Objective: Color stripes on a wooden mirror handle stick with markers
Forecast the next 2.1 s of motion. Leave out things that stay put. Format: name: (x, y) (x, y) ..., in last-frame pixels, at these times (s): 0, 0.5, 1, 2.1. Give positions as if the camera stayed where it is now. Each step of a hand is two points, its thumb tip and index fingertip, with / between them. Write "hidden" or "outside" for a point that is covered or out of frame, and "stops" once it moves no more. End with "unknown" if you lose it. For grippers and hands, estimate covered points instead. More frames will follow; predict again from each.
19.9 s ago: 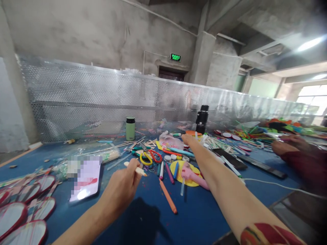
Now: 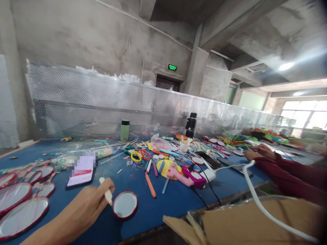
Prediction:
cream marker with orange tip: (107, 192) (106, 190) (101, 184) (103, 189)
brown cardboard box: hidden hidden (172, 179) (161, 128)
left hand: (110, 189)/(110, 199) (109, 190)/(111, 197) (105, 185)/(108, 188) (105, 188)/(110, 193)

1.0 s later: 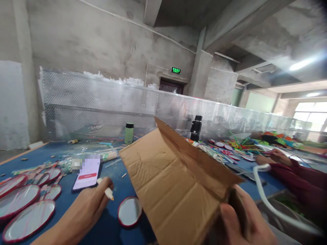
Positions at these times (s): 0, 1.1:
brown cardboard box: (179, 187) (165, 132)
right hand: (216, 198)/(218, 182) (174, 123)/(177, 123)

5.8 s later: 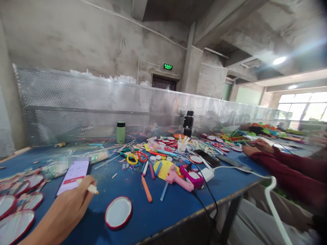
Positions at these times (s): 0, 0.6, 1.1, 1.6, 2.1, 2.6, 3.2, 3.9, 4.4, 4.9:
cream marker with orange tip: (89, 187) (92, 190) (95, 192) (108, 185) (109, 177) (112, 181) (113, 184) (121, 195) (119, 195) (118, 192)
small round red-rimmed mirror: (119, 212) (119, 212) (119, 212) (119, 212) (119, 212) (126, 188) (121, 187) (121, 195) stops
left hand: (92, 186)/(95, 188) (94, 187)/(98, 191) (97, 190)/(100, 195) (109, 187)/(111, 191) (112, 177)/(110, 182) (114, 181)/(114, 185) (113, 187)/(115, 187) (117, 197)/(120, 198) (115, 197)/(118, 199) (116, 195)/(116, 197)

